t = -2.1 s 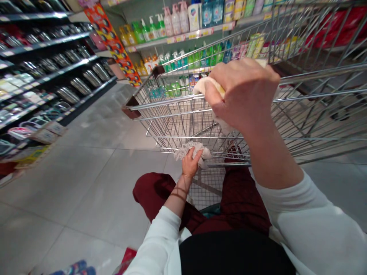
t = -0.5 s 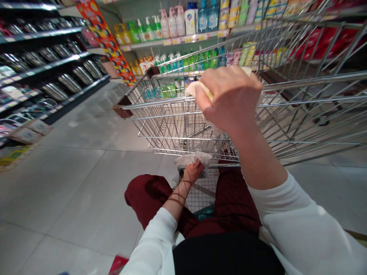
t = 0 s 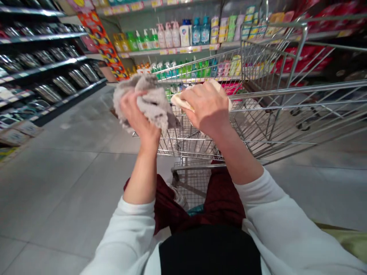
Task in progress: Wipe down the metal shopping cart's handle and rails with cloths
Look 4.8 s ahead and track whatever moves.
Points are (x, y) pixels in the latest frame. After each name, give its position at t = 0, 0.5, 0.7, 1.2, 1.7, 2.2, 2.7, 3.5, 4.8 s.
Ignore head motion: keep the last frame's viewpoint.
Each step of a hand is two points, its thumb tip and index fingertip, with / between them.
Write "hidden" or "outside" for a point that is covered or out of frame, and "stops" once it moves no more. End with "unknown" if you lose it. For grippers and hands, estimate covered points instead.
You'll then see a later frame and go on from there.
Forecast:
grey cloth: (146, 100) (185, 91) (185, 90) (186, 88) (185, 87) (184, 88) (184, 88) (181, 88) (210, 93)
cream spotted cloth: (198, 97) (201, 138) (201, 141) (207, 139) (208, 154) (222, 143) (218, 154) hidden (227, 145)
left hand: (160, 106)/(152, 98) (189, 91)/(188, 93) (190, 90)/(188, 93) (192, 86)/(185, 90) (193, 85)/(186, 89) (194, 86)/(187, 86) (192, 87)/(186, 86) (191, 85)/(182, 85) (230, 95)/(218, 83)
right hand: (185, 104)/(184, 100) (198, 148)/(191, 144) (199, 153)/(190, 150) (204, 152)/(198, 149) (206, 160)/(199, 158) (217, 152)/(211, 146) (218, 157)/(213, 149) unknown

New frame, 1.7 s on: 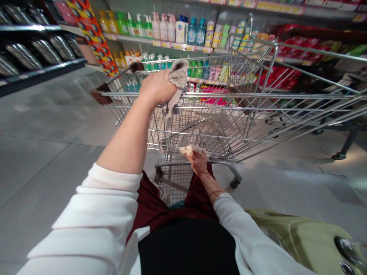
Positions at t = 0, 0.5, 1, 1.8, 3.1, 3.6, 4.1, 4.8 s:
grey cloth: (177, 82) (175, 83) (175, 83) (172, 82) (200, 91) stops
cream spotted cloth: (193, 151) (207, 142) (202, 151) hidden (211, 144) (196, 153) (214, 149) (206, 157)
left hand: (184, 81)/(177, 84) (185, 82)/(178, 81) (184, 83)/(177, 81) (183, 81)/(173, 79) (217, 95)/(208, 83) (219, 96)/(209, 85) (217, 94)/(208, 84) (215, 93)/(205, 86)
right hand: (190, 158)/(184, 155) (202, 150)/(197, 144) (202, 155)/(198, 147) unknown

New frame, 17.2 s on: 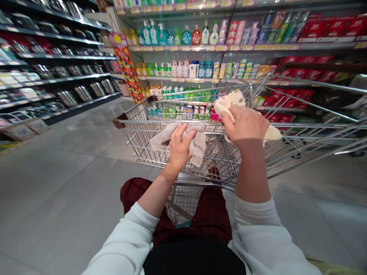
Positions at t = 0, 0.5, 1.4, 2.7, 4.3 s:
grey cloth: (186, 140) (179, 152) (171, 142) (163, 154) (173, 148)
cream spotted cloth: (238, 112) (237, 110) (236, 110) (237, 109) (246, 114)
left hand: (196, 143)/(194, 132) (184, 156)/(186, 151) (179, 147)/(176, 138) (168, 157)/(165, 152) (178, 144)/(175, 143)
right hand: (225, 112)/(228, 116) (225, 113)/(228, 117) (224, 113)/(229, 117) (225, 115)/(230, 120) (238, 120)/(243, 124)

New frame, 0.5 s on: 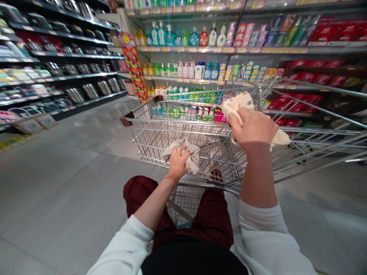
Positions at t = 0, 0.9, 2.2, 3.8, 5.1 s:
grey cloth: (183, 152) (176, 142) (167, 153) (178, 148) (145, 146)
cream spotted cloth: (245, 112) (244, 112) (245, 111) (254, 117) (230, 126)
left hand: (188, 156)/(191, 152) (184, 147)/(182, 138) (172, 157)/(170, 152) (183, 144)/(180, 142) (153, 145)/(146, 136)
right hand: (232, 115)/(236, 119) (232, 115)/(236, 119) (233, 117)/(236, 122) (245, 122)/(251, 127) (210, 122)/(215, 127)

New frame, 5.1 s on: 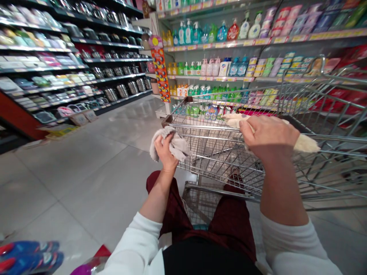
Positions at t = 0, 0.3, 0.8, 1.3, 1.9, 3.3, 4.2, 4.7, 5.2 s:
grey cloth: (171, 143) (175, 142) (172, 157) (177, 159) (180, 163) (184, 169) (187, 170) (195, 165) (197, 166)
left hand: (178, 142)/(172, 133) (177, 140)/(170, 132) (177, 159)/(172, 150) (182, 160)/(170, 148) (181, 164)/(178, 156) (188, 174)/(188, 168) (189, 175)/(190, 169) (195, 174)/(199, 166) (196, 176)/(198, 170)

